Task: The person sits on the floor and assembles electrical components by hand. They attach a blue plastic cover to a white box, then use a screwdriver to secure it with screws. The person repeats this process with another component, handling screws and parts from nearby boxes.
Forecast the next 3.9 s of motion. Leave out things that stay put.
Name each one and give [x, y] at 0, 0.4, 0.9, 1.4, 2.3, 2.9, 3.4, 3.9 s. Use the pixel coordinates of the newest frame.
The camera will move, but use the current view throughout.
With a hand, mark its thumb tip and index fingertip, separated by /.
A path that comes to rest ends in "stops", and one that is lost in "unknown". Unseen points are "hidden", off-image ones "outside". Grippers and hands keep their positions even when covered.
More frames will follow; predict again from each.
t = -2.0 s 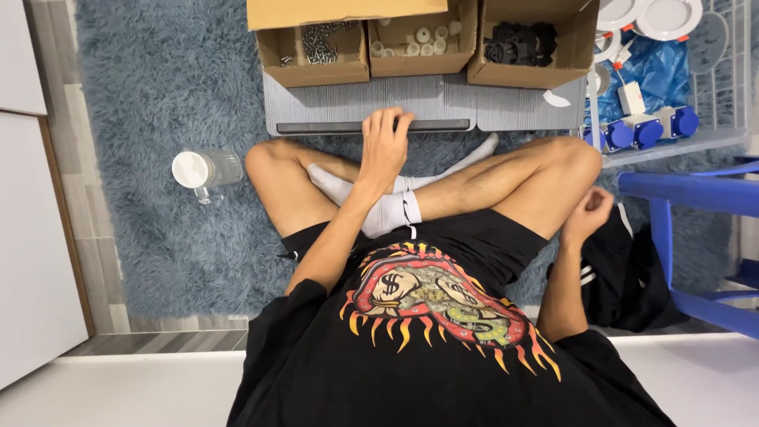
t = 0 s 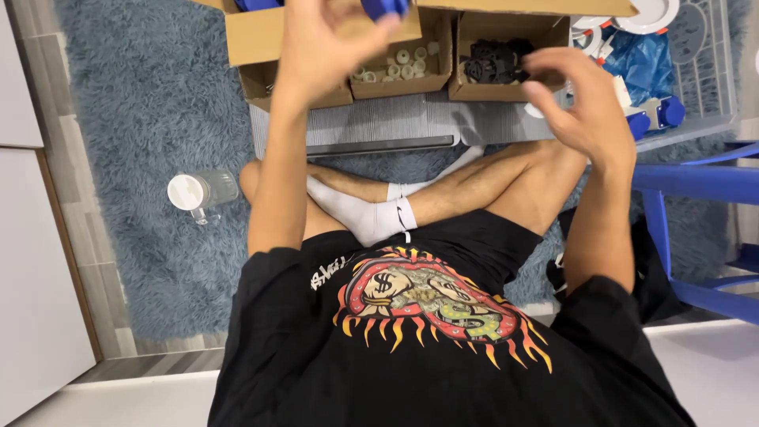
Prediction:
black rubber gasket: hidden hidden hidden hidden [547, 71] [467, 99] [414, 118] [411, 116]
right hand: [540, 71]/[539, 59] [482, 48]/[490, 52] [493, 77]/[491, 55] [499, 68]/[493, 58] [535, 53]/[533, 56] [448, 114]/[462, 102] [432, 121]/[429, 113] [424, 124]/[423, 119]

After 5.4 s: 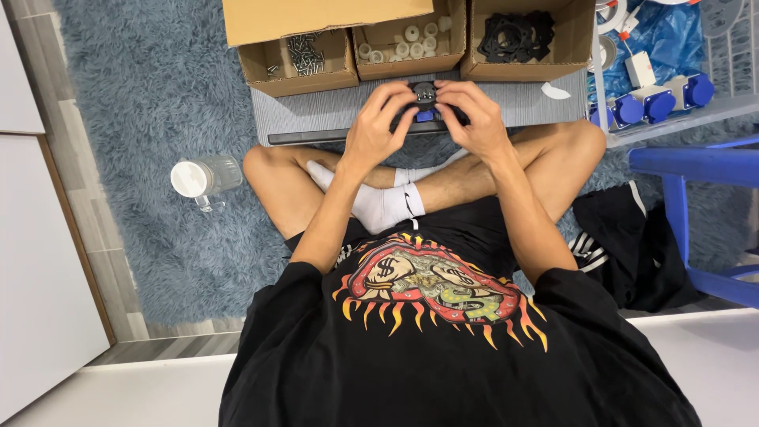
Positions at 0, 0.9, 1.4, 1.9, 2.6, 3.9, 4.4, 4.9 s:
blue socket cover with black core: [425, 100] [423, 100] [425, 98] [423, 103] [424, 101] [421, 100] [403, 105] [388, 124]
black rubber gasket: [425, 96] [423, 97] [425, 97] [423, 102] [424, 102] [421, 98] [408, 103] [389, 122]
left hand: [415, 107]/[414, 99] [414, 112]/[410, 93] [415, 112]/[412, 98] [411, 109]/[414, 109] [413, 119]/[407, 116] [421, 124]/[403, 87] [415, 123]/[400, 82] [376, 134]/[375, 110]

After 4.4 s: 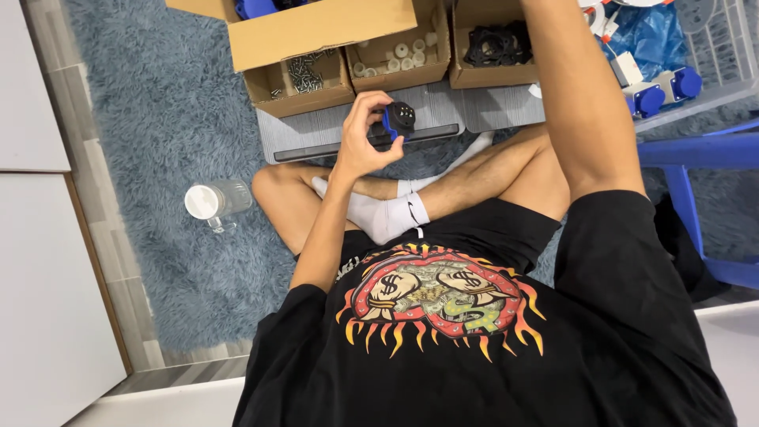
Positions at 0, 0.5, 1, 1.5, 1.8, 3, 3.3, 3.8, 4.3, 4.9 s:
blue socket cover with black core: [393, 122] [379, 140] [355, 137] [373, 124] [395, 120] [402, 117] stops
black rubber gasket: [397, 120] [380, 139] [355, 137] hidden hidden hidden hidden hidden hidden hidden
white plastic socket box: hidden [470, 35] [408, 120] [403, 118] stops
left hand: [405, 138]/[388, 102] [369, 150]/[367, 129] [351, 157]/[341, 128] [374, 140]/[365, 114] [402, 135]/[393, 106] [406, 128]/[405, 98] [406, 129]/[405, 99] [407, 130]/[406, 101] [406, 127]/[405, 105] [411, 134]/[404, 106]

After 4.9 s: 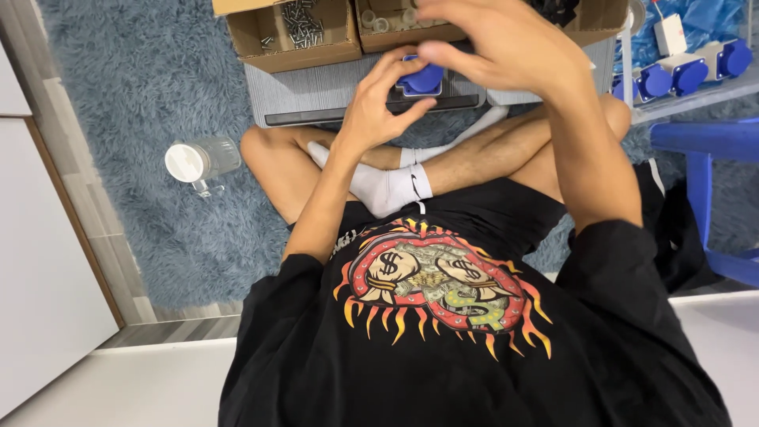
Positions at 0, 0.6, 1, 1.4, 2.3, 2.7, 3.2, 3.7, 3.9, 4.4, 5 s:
blue socket cover with black core: [421, 76] [424, 77] [424, 85] [405, 111] [402, 110] [402, 109] [402, 120] [406, 135] [405, 144] [425, 154] [441, 138]
white plastic socket box: [422, 82] [427, 81] [423, 89] [414, 123] [413, 117] [410, 113] [406, 123] [418, 132] [420, 136] [433, 135] [448, 128]
small white threaded plug: hidden hidden hidden [466, 68] [444, 145] [440, 144] [434, 144] [440, 144] [440, 145] [455, 137] [474, 127]
left hand: [431, 100]/[426, 64] [428, 98]/[429, 61] [421, 101]/[417, 61] [424, 137]/[411, 79] [419, 147]/[402, 96] [419, 144]/[403, 105] [430, 157]/[404, 114] [418, 158]/[410, 115] [424, 164]/[415, 117] [442, 169]/[435, 136] [449, 164]/[440, 122]

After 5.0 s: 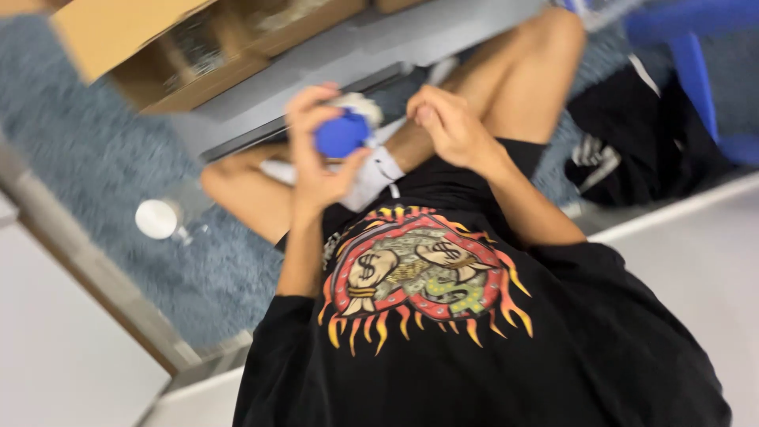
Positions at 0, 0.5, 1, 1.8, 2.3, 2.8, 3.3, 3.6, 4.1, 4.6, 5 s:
blue socket cover with black core: [342, 134] [335, 92] [334, 90] [326, 71] [313, 71] stops
white plastic socket box: [356, 115] [339, 79] [338, 78] [334, 70] [323, 71] stops
small white threaded plug: [371, 111] [382, 72] [386, 66] [349, 61] [330, 67] [327, 74] hidden hidden hidden hidden hidden
orange-handled screwdriver: hidden hidden hidden hidden [620, 59] [552, 47] [282, 68] [233, 41] [229, 42] [300, 8] outside
left hand: [371, 152]/[344, 112] [365, 116]/[324, 71] [369, 98]/[328, 56] [355, 84]/[311, 47] [332, 94]/[282, 60] [392, 198]/[377, 171] [440, 281]/[465, 264] [433, 282]/[460, 266] [436, 280]/[462, 261] [448, 279]/[466, 263] [451, 281]/[465, 269]
right hand: [426, 100]/[414, 112] [623, 113]/[615, 126] [538, 122]/[534, 112] [542, 106]/[552, 103] [626, 82]/[638, 104] [541, 74]/[538, 38] [278, 88]/[259, 41] [230, 59]/[236, 47] [225, 55]/[230, 39] [304, 11]/outside outside

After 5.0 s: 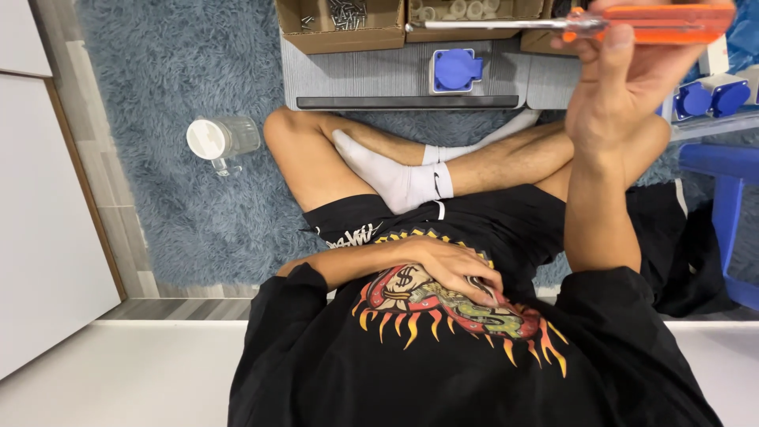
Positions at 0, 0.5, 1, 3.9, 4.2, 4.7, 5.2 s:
orange-handled screwdriver: [593, 24] [635, 68] [631, 78] hidden [537, 44] [538, 39] [540, 45]
small metal screw: [416, 26] [452, 94] [453, 107] hidden [490, 86] stops
left hand: [488, 303]/[496, 299] [455, 148]/[458, 130] [453, 116]/[456, 100] [455, 97]/[450, 53] stops
right hand: [624, 30]/[664, 6] [679, 57]/outside [664, 65]/outside unknown

